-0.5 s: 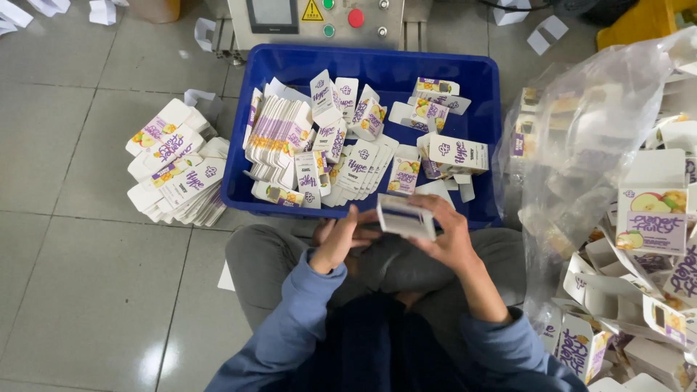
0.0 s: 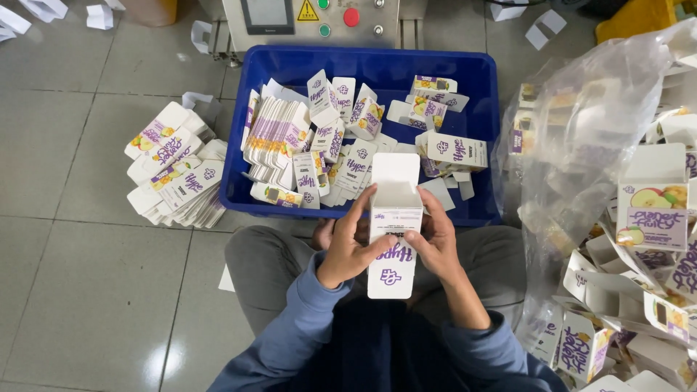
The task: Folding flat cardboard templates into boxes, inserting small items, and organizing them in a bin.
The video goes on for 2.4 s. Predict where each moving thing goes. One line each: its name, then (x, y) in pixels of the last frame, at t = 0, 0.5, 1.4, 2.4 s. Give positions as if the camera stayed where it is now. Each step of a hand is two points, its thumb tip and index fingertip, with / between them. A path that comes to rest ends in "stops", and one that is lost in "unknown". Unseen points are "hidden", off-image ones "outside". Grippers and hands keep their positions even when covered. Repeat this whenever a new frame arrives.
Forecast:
white and purple Hype cardboard box: (394, 226) (387, 253) (383, 234) (376, 252)
left hand: (398, 242)/(375, 185) (391, 233)/(384, 222) (389, 256)/(364, 188) (394, 263)/(358, 207)
right hand: (404, 231)/(416, 186) (402, 235)/(421, 215) (395, 218)/(394, 200) (385, 239)/(390, 214)

